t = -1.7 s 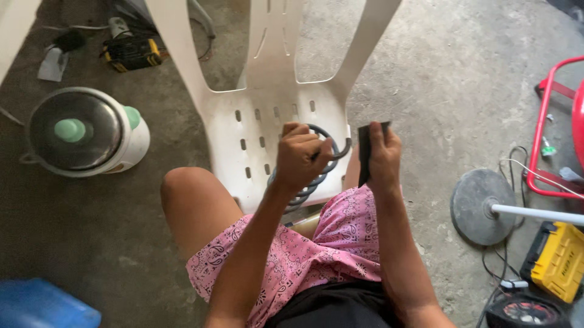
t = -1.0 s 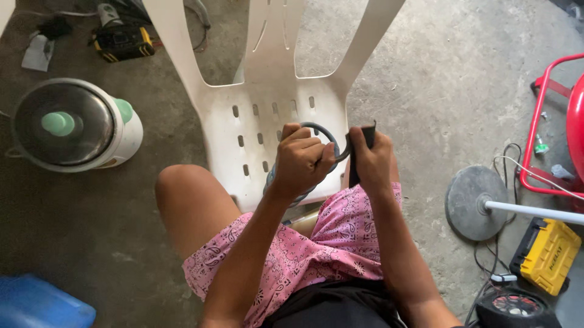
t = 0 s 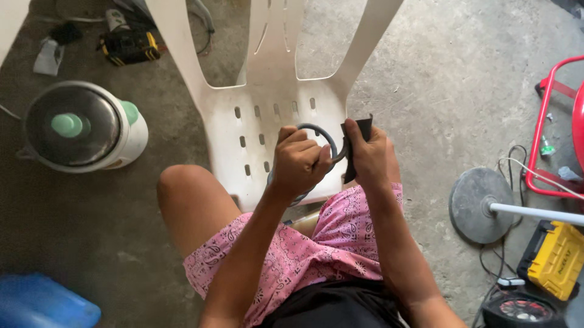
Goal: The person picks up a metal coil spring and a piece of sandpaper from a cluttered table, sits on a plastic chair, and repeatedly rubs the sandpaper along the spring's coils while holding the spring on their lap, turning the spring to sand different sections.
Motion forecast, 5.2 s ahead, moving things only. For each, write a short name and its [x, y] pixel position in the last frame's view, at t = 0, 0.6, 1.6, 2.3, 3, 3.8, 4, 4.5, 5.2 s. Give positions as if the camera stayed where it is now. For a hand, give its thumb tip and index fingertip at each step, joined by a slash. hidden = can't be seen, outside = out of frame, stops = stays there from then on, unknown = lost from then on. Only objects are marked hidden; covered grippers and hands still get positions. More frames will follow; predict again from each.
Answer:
black piece of sandpaper: [354, 146] [355, 150] [354, 151] [351, 145] [347, 150] [336, 173] [347, 154] [349, 154] [385, 138]
left hand: [332, 144]/[316, 163] [327, 146]/[314, 164] [324, 147]/[310, 166] [319, 145]/[305, 165] [319, 143]/[304, 163] [315, 144]/[300, 163] [315, 147]/[299, 164] [315, 149]/[299, 165] [312, 152]/[296, 168]
right hand: [348, 132]/[346, 147] [346, 135]/[343, 144] [340, 138]/[339, 148] [340, 137]/[339, 149] [343, 140]/[337, 150] [338, 142]/[339, 153] [344, 139]/[340, 148] [336, 143]/[336, 153] [373, 146]/[407, 114]

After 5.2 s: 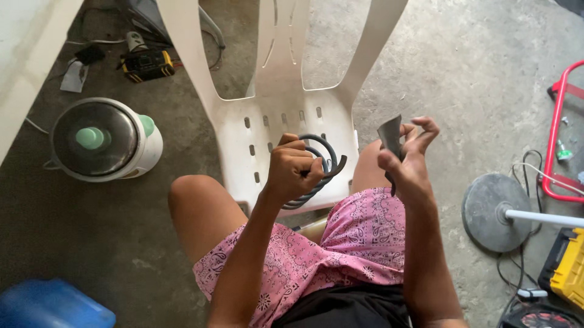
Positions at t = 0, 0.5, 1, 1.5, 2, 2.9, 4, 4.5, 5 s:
black piece of sandpaper: [391, 144] [413, 151] [388, 158] [386, 155] [367, 148] [365, 149] [362, 145] [358, 143] [356, 156]
left hand: [319, 159]/[304, 175] [319, 163]/[304, 178] [320, 172]/[307, 186] [330, 162]/[314, 180] [323, 157]/[315, 175] [322, 153]/[315, 171] [315, 152]/[306, 170] [312, 153]/[304, 169] [305, 156]/[297, 175]
right hand: [379, 152]/[412, 121] [403, 154]/[420, 143] [371, 177]/[372, 167] [368, 170]/[365, 158] [349, 171]/[346, 159] [349, 163]/[348, 157] [344, 160]/[344, 153] [337, 165]/[337, 155] [341, 167]/[341, 152]

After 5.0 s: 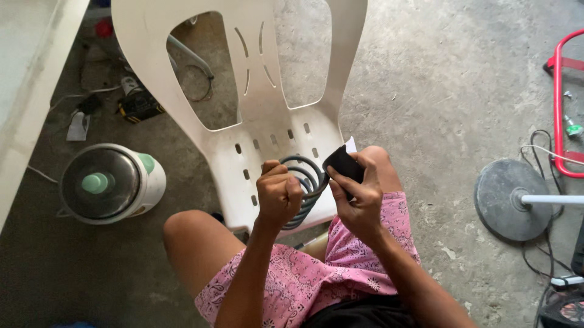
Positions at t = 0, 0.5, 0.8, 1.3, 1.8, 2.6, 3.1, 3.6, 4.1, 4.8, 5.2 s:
black piece of sandpaper: [344, 168] [334, 175] [336, 176] [340, 169] [367, 171] [367, 181] [366, 189] [354, 154] [328, 167] [321, 185] [335, 158]
left hand: [294, 175]/[290, 194] [297, 172]/[292, 191] [297, 176]/[291, 193] [298, 176]/[293, 193] [294, 185]/[286, 201] [294, 198]/[288, 211] [297, 193]/[292, 207] [302, 183]/[297, 200] [305, 176]/[304, 190] stops
right hand: [331, 180]/[329, 166] [328, 182]/[325, 174] [332, 177]/[333, 175] [333, 181]/[329, 174] [381, 160]/[363, 149] [381, 171]/[362, 157] [387, 176]/[360, 161] [353, 184]/[345, 170] [336, 184]/[324, 177] [338, 180]/[327, 173] [341, 178]/[329, 173]

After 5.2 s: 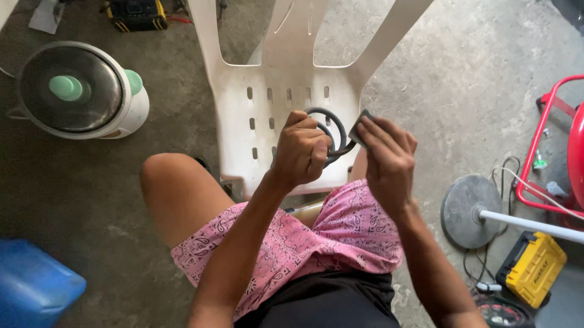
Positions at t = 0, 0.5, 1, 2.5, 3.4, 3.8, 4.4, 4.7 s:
black piece of sandpaper: [360, 128] [356, 135] [344, 145] [333, 149] [356, 131] [365, 123] [345, 128] [371, 126]
left hand: [325, 142]/[320, 153] [322, 145]/[317, 156] [321, 143]/[315, 155] [315, 138]/[309, 152] [315, 135]/[302, 152] [312, 135]/[298, 151] stops
right hand: [361, 152]/[349, 143] [356, 156]/[351, 144] [344, 167]/[340, 147] [334, 162]/[334, 154] [336, 159]/[335, 145] [365, 136]/[362, 119] [351, 146]/[344, 129] [374, 148]/[368, 125]

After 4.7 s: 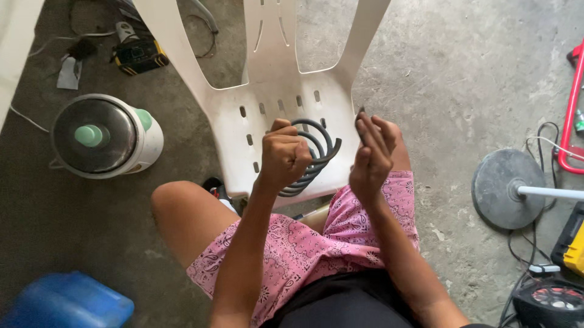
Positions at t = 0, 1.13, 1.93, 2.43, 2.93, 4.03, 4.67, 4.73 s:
blue-gray metal coil spring: [305, 158] [301, 156] [297, 152] [292, 149] [300, 164] [301, 180] stops
black piece of sandpaper: [360, 121] [340, 127] [326, 153] [323, 145] [322, 146] [333, 167] [311, 149] [314, 146]
left hand: [300, 142]/[290, 159] [298, 146]/[287, 163] [310, 177]/[290, 159] [307, 165]/[278, 121] [288, 142]/[283, 135] [282, 152]/[277, 158] [281, 147]/[279, 160] [281, 146]/[279, 160]
right hand: [366, 143]/[359, 121] [335, 159]/[324, 146] [335, 142]/[316, 139] [334, 136]/[313, 135] [330, 142]/[313, 138] [342, 159]/[322, 157] [307, 165]/[299, 150] [313, 159]/[307, 144]

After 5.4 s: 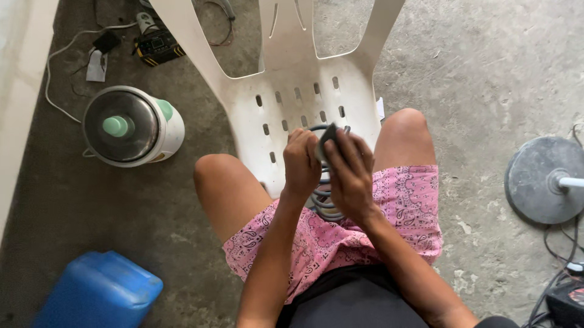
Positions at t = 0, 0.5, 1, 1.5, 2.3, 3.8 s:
black piece of sandpaper: [328, 140] [349, 123] [348, 118] [345, 110] [334, 107] [397, 114]
left hand: [316, 134]/[316, 148] [315, 129]/[316, 143] [318, 127]/[318, 141] [318, 127]/[318, 142] [312, 130]/[313, 144] [294, 124]/[293, 145]
right hand: [339, 158]/[337, 137] [348, 147]/[350, 120] [349, 144]/[352, 117] [347, 133]/[351, 106] [338, 135]/[338, 108] [407, 92]/[384, 86]

